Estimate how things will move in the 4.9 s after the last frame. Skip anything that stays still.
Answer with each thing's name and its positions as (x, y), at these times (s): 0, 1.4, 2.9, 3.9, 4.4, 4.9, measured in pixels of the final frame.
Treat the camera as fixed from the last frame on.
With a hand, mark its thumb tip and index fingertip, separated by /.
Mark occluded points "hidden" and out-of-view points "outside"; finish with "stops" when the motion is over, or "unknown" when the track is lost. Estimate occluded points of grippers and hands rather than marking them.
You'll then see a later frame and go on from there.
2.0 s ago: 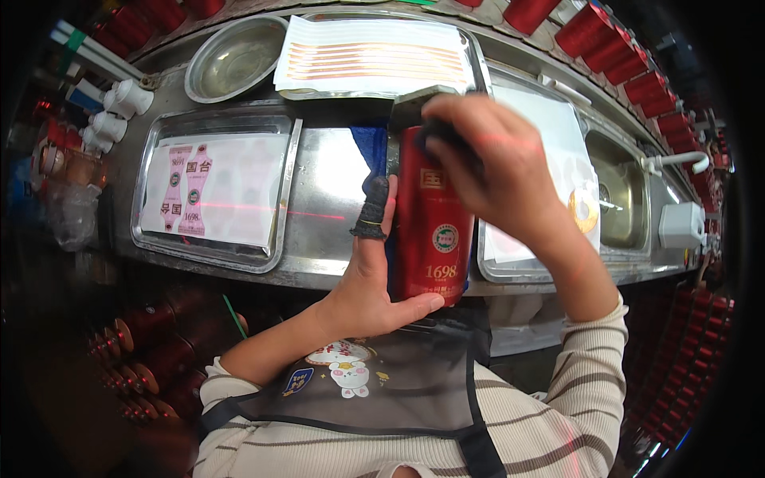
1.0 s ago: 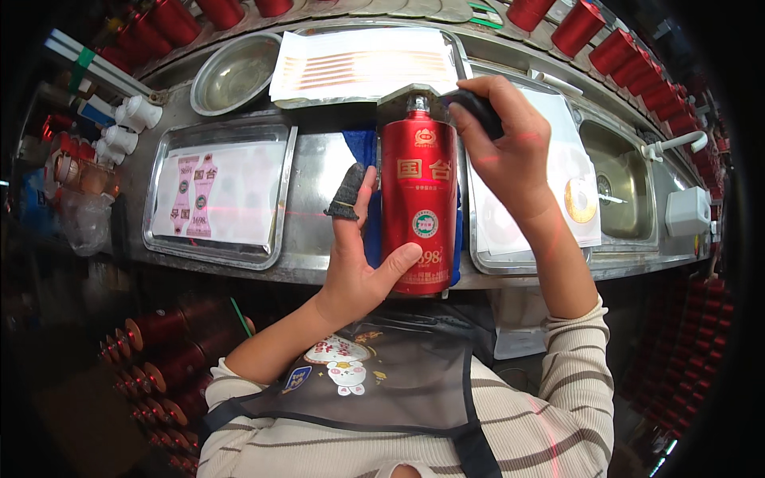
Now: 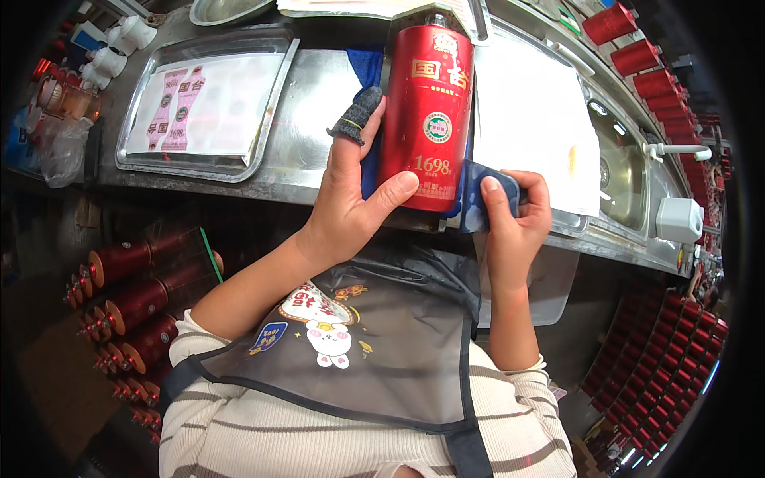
dark blue scraper: (488, 196) (452, 201) (457, 208) (514, 120) (519, 149) (510, 142)
left hand: (413, 179)/(375, 97) (427, 208)/(395, 106) (403, 208)/(374, 119) (417, 227)/(398, 154) outside outside
right hand: (488, 178)/(503, 175) (435, 207)/(439, 182) (435, 208)/(462, 193) (509, 96)/(523, 108) (519, 135)/(528, 141) (521, 136)/(519, 133)

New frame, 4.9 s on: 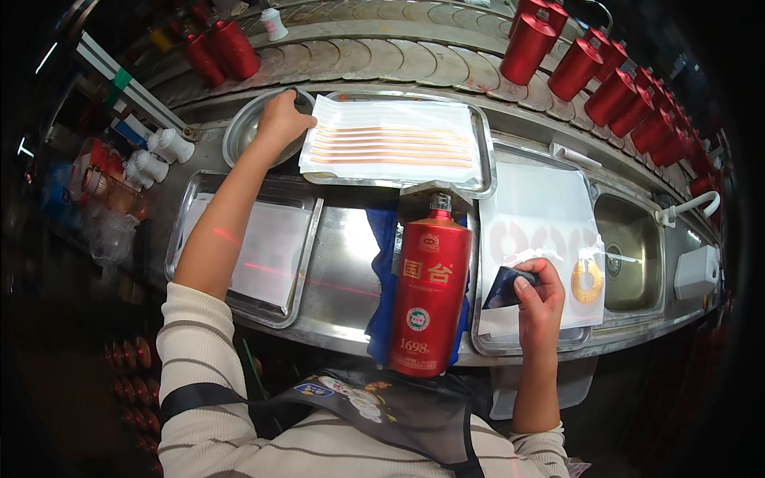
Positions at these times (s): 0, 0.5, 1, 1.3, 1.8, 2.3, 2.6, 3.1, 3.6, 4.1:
dark blue scraper: (507, 287) (534, 220) hidden hidden hidden hidden hidden hidden hidden hidden
thin gold decal strip: hidden hidden (443, 365) (418, 353) (421, 345) (420, 344) (420, 344) (430, 343) stops
left hand: (311, 122)/(296, 104) (525, 149)/(524, 114) (408, 359)/(396, 300) (381, 343)/(366, 296) (389, 333)/(376, 295) (389, 332)/(378, 307) (387, 329)/(377, 301) (415, 348)/(408, 298) (411, 346)/(399, 280) (414, 348)/(398, 279)
right hand: (517, 280)/(516, 275) (511, 173)/(498, 123) (478, 370)/(484, 370) (450, 360)/(461, 361) (451, 352)/(463, 354) (449, 353)/(461, 354) (451, 352)/(464, 354) (460, 351)/(469, 343) (448, 342)/(465, 334) (446, 344)/(464, 334)

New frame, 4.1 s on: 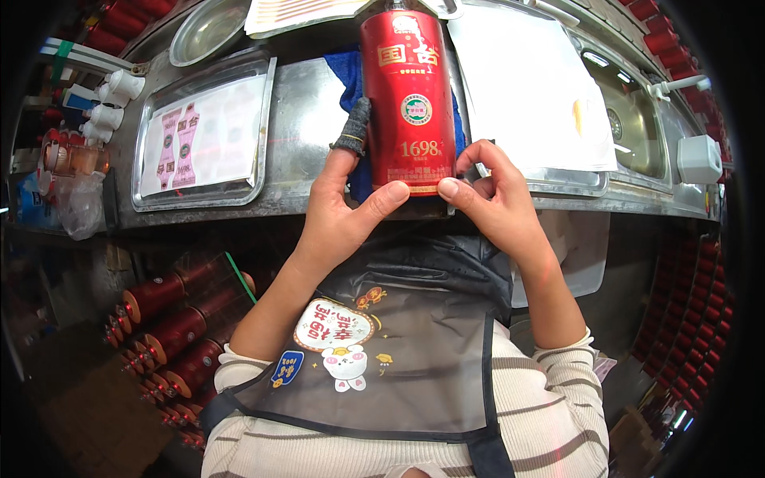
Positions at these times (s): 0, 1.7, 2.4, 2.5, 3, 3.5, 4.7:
thin gold decal strip: (423, 189) (427, 193) (409, 194) (407, 193) (418, 183) (428, 186) (423, 194)
left hand: (403, 187)/(368, 113) (405, 193)/(371, 122) (436, 203)/(393, 139) (432, 197)/(395, 141) (417, 236)/(406, 209) (404, 233)/(380, 220) (389, 230)/(379, 192)
right hand: (442, 185)/(461, 174) (441, 186)/(463, 174) (448, 187)/(466, 174) (451, 187)/(470, 172) (454, 181)/(472, 170) (447, 181)/(469, 172) (465, 198)/(476, 195)

